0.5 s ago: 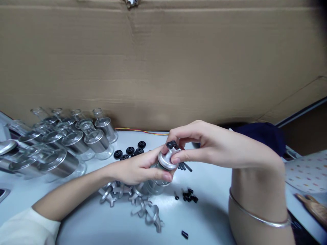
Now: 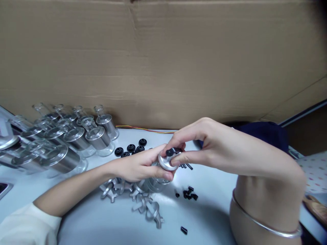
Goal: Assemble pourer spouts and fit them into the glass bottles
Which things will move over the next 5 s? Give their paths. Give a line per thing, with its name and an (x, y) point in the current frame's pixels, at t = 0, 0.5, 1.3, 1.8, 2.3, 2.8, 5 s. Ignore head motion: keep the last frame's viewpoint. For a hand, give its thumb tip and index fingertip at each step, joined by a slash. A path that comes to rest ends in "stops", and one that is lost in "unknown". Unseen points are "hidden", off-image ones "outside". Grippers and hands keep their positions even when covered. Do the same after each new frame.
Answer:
glass bottle with steel sleeve: (158, 181) (158, 180) (157, 173) (152, 159) (152, 161) (136, 145) (89, 158)
assembled silver pourer with black lever: (169, 159) (168, 158) (159, 143) (147, 119) (149, 126) (124, 101) (74, 142)
left hand: (175, 178)/(173, 175) (177, 178)/(175, 173) (152, 129)/(166, 163) (140, 110)/(147, 123) (143, 116)/(148, 125) (101, 84)/(127, 101) unknown
right hand: (169, 163)/(169, 173) (165, 162)/(163, 170) (158, 136)/(154, 128) (146, 116)/(142, 110) (150, 121)/(142, 118) (138, 131)/(142, 108) (156, 159)/(149, 160)

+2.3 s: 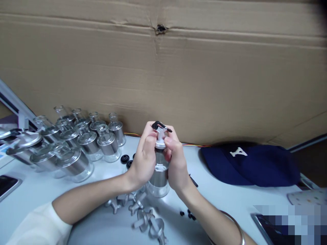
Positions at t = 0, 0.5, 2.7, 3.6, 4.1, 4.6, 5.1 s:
glass bottle with steel sleeve: (159, 173) (147, 156) (100, 162) stops
assembled silver pourer with black lever: (160, 138) (143, 115) (91, 147) stops
silver pourer spout body: hidden hidden hidden hidden (173, 237) (171, 218) (168, 228)
left hand: (158, 130)/(162, 139) (135, 104)/(150, 118) unknown
right hand: (165, 135)/(156, 131) (159, 146)/(161, 124) (165, 172)/(158, 172) (177, 244)/(189, 239) (170, 215)/(175, 225) (177, 202)/(169, 198) (170, 211)/(171, 214)

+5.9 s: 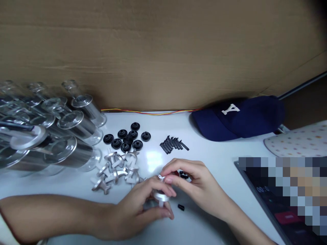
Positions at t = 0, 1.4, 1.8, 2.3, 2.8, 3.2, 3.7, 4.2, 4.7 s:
silver pourer spout body: (162, 195) (160, 190) (160, 190) (159, 194) (161, 202) (163, 204) (162, 201) (158, 193) (158, 193)
small black nozzle tip: hidden (171, 166) (168, 171) (169, 174) (169, 180) (170, 181) (170, 179) (166, 172) (166, 173)
left hand: (169, 212)/(170, 197) (163, 205)/(170, 194) (163, 206)/(169, 195) (162, 211)/(168, 200) (166, 225)/(175, 213) (165, 223)/(175, 214) (166, 216)/(175, 211) (161, 214)/(164, 199) (162, 211)/(163, 200)
right hand: (166, 174)/(162, 178) (173, 166)/(163, 163) (170, 171)/(159, 168) (169, 172)/(157, 168) (169, 179)/(154, 187) (171, 183)/(159, 190) (170, 179)/(158, 183) (171, 171)/(160, 171) (168, 175)/(159, 175)

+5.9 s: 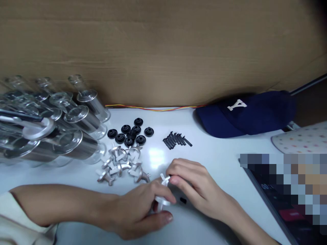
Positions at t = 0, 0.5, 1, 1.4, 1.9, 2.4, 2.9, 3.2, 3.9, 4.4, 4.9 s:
silver pourer spout body: (162, 196) (174, 189) (184, 154) (185, 146) (179, 153) (179, 159) (176, 172) (176, 176) (172, 172) (170, 172) (171, 183)
black ribbed rubber stopper: (141, 140) (141, 140) (146, 141) (150, 141) (165, 151) (168, 158) (167, 177) (164, 177) (165, 173) (163, 172) (162, 181)
left hand: (167, 213)/(171, 204) (171, 200)/(178, 192) (133, 140)/(139, 139) (139, 136)/(141, 142) (151, 143)/(156, 145) (153, 153)/(159, 155) (153, 176)/(158, 177) (153, 172)/(158, 175) (160, 180)/(158, 171) (158, 177)/(159, 169) (157, 183)/(159, 177)
right hand: (172, 175)/(169, 186) (175, 172)/(176, 182) (198, 148)/(187, 152) (199, 147)/(190, 148) (193, 152)/(191, 155) (190, 160)/(191, 162) (178, 170)/(179, 170) (178, 177)/(181, 175) (177, 173)/(180, 172) (171, 175)/(176, 178) (170, 184)/(184, 199)

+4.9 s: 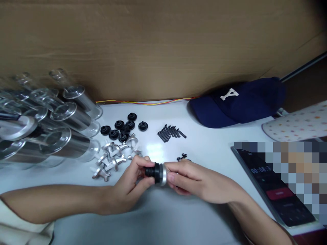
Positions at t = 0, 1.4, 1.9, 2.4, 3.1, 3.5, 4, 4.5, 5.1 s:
silver pourer spout body: (164, 174) (163, 179) (157, 162) hidden hidden hidden hidden hidden (159, 155)
black ribbed rubber stopper: (154, 172) (154, 178) (150, 159) (158, 165) (157, 177) (156, 178) (155, 181) (154, 183) (157, 163)
left hand: (150, 175)/(152, 169) (154, 182)/(157, 178) (148, 164)/(150, 156) (157, 174)/(156, 159) (159, 183)/(170, 176) (165, 193)/(173, 178) (164, 193)/(168, 191) (158, 193)/(169, 195) (158, 171)/(153, 154)
right hand: (163, 174)/(177, 188) (161, 177)/(175, 192) (158, 164)/(157, 167) (155, 169)/(155, 161) (162, 187)/(155, 175) (162, 191)/(157, 177) (162, 192)/(160, 180) (161, 194)/(159, 181) (161, 168)/(158, 158)

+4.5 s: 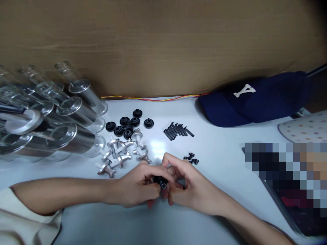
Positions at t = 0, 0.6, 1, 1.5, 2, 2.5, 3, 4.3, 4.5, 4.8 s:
silver pourer spout body: hidden (167, 154) (164, 160) (166, 159) (168, 159) (165, 160) (165, 164) (169, 167) (169, 168) (170, 170)
small black nozzle tip: hidden hidden (160, 143) (161, 144) (164, 144) (161, 146) (168, 148) (169, 152) (170, 153) (171, 154)
black ribbed rubber stopper: (161, 182) (164, 162) (165, 169) (166, 169) (167, 168) (165, 169) (162, 170) (165, 175) (165, 176) (167, 179)
black plastic lever lid: (190, 132) (190, 132) (190, 132) (190, 132) (190, 132) (194, 142) (188, 140) (175, 154) stops
left hand: (165, 193)/(177, 196) (165, 171)/(159, 153) (165, 176)/(158, 161) (166, 176)/(166, 159) (166, 175)/(170, 161) (167, 178)/(166, 162) (165, 177)/(165, 162) (170, 185)/(170, 149) (170, 187)/(170, 150) (172, 191)/(172, 151)
right hand: (168, 195)/(167, 181) (168, 168)/(166, 157) (170, 161)/(173, 157) (168, 162)/(172, 162) (189, 139)/(189, 144) (196, 139)/(197, 142) (198, 143)/(196, 145) (177, 162)/(183, 163) (176, 163)/(185, 165) (178, 166)/(188, 171)

